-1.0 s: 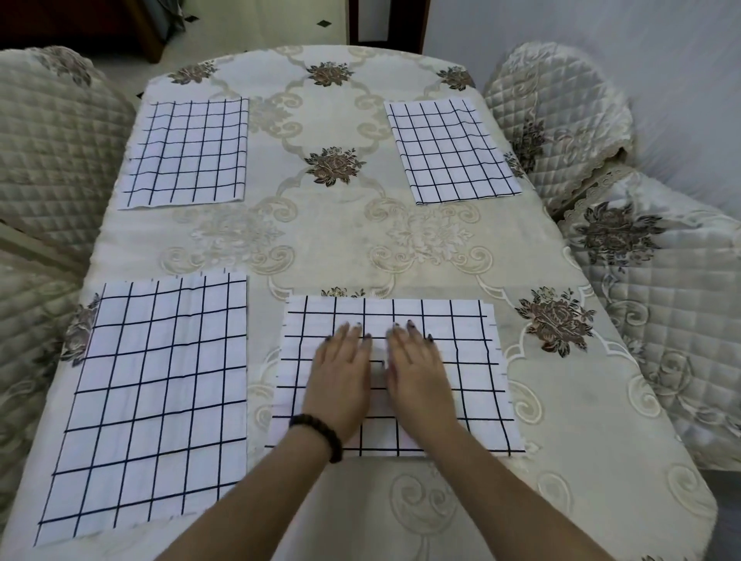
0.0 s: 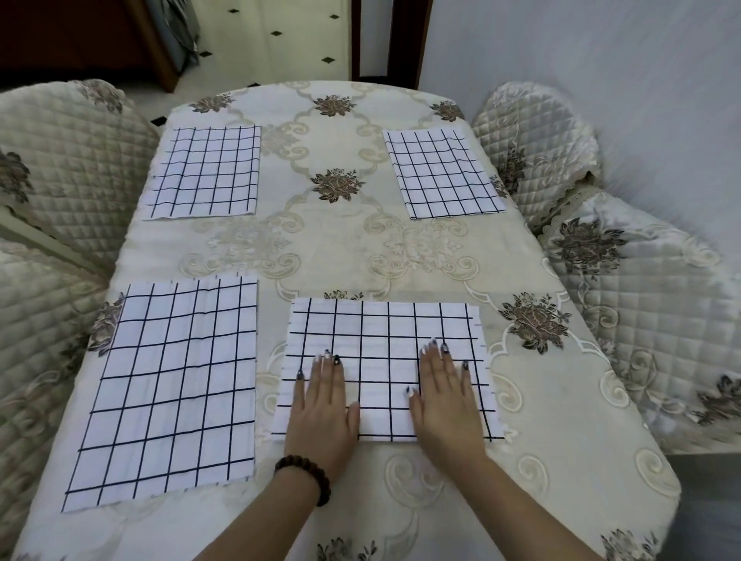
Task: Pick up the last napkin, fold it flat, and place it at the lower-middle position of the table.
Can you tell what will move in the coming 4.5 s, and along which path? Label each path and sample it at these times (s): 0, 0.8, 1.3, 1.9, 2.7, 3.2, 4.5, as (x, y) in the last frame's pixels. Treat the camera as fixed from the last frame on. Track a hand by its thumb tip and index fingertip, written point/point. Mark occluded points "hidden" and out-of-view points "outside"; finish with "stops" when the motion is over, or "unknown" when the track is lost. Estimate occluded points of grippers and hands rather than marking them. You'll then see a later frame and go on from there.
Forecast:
left hand: (349, 397)/(331, 376) (340, 424)/(317, 408) (312, 437)/(279, 396) (363, 372)/(350, 333) (373, 335)/(363, 303) (328, 335)/(303, 306) (336, 414)/(326, 413)
right hand: (416, 389)/(428, 354) (419, 433)/(439, 399) (484, 442)/(505, 410) (373, 374)/(384, 345) (386, 335)/(395, 302) (430, 333)/(453, 307) (459, 435)/(448, 452)

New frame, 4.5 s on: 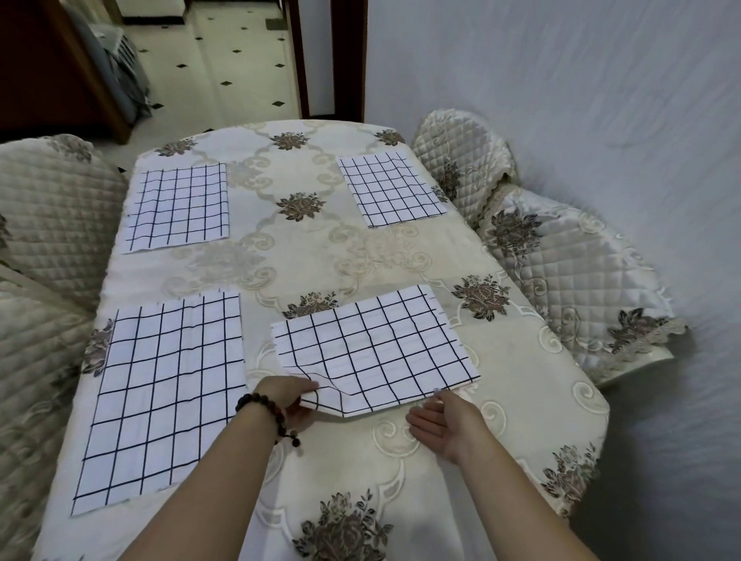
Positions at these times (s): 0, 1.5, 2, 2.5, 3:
white napkin with black grid: (373, 348) (472, 358) (472, 316) (468, 306) (473, 301)
left hand: (323, 390)/(314, 393) (424, 353)/(410, 363) (431, 317)/(424, 325) (422, 309)/(419, 312) (472, 286)/(454, 268)
right hand: (429, 392)/(421, 405) (526, 353)/(529, 353) (509, 295)/(508, 296) (500, 291)/(506, 291) (484, 282)/(478, 269)

